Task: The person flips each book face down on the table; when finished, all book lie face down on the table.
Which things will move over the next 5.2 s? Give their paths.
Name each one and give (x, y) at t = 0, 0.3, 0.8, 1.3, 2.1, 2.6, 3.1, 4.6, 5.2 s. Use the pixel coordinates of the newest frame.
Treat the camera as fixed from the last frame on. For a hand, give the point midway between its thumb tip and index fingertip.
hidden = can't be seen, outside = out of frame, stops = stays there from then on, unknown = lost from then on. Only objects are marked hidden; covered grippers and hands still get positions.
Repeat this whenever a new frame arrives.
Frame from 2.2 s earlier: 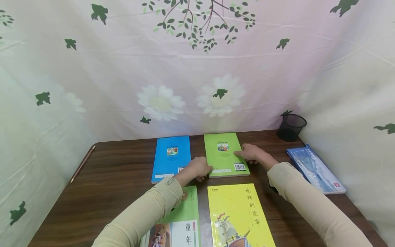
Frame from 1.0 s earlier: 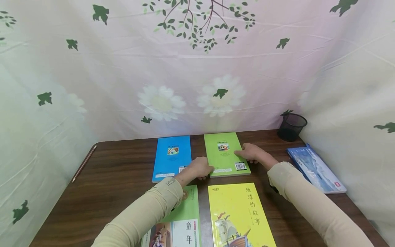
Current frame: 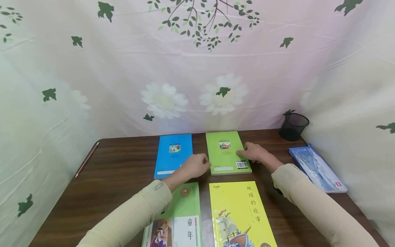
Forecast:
light green book with illustration of people (童年): (175, 220) (175, 220) (175, 220) (175, 220) (172, 221) (172, 221) (172, 221) (169, 220) (167, 219)
left hand: (212, 166) (199, 172) (166, 198) (147, 241) outside outside outside outside outside
right hand: (245, 153) (238, 150) (201, 174) (191, 186) (191, 192) stops

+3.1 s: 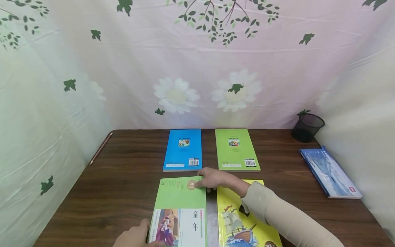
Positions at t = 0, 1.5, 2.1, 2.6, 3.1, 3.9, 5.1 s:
light green book with illustration of people (童年): (180, 213) (177, 212) (175, 210) (173, 208) (167, 207) (172, 205) (188, 207)
left hand: (159, 242) outside (154, 243) (153, 239) (148, 229) (158, 230) (166, 205)
right hand: (198, 188) (197, 187) (197, 186) (195, 186) (193, 184) (178, 162) (191, 168)

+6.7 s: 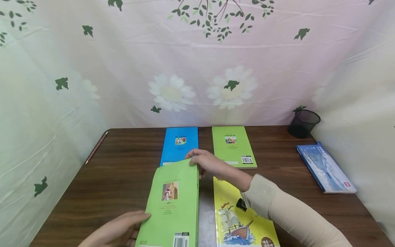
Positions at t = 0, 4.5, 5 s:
light green book with illustration of people (童年): (173, 204) (175, 213) (176, 212)
right hand: (190, 163) (197, 178) (204, 200)

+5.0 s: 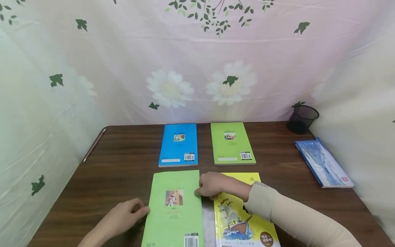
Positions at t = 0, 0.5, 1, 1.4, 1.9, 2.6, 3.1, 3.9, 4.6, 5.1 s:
left hand: (148, 214) (152, 211) (152, 210) (152, 210) (151, 206) (205, 211) (218, 228) outside outside outside
right hand: (203, 197) (204, 201) (203, 202) (203, 202) (207, 197) (246, 173) (256, 171) (254, 177) stops

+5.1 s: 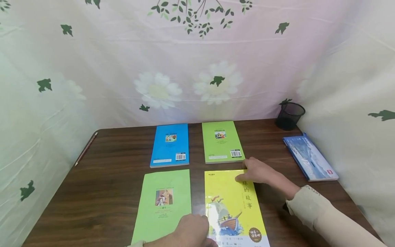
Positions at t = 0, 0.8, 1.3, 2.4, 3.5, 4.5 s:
yellow book with sailing ship cover: (235, 207) (233, 204) (234, 202) (229, 203) (234, 203) (244, 203)
left hand: (213, 244) (210, 239) (211, 243) (211, 236) (226, 235) (238, 231)
right hand: (244, 176) (244, 175) (244, 170) (243, 173) (220, 153) (237, 157)

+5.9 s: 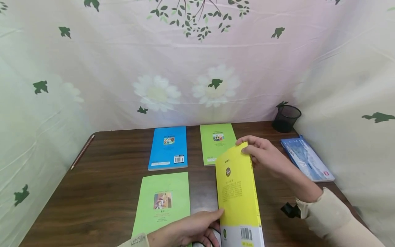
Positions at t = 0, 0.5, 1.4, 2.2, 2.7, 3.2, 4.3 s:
yellow book with sailing ship cover: (238, 196) (240, 195) (234, 200) (232, 204) (232, 204) (233, 204) hidden
left hand: (229, 223) (231, 221) (217, 237) (217, 246) outside (214, 246) unknown
right hand: (243, 149) (246, 146) (250, 163) (247, 172) stops

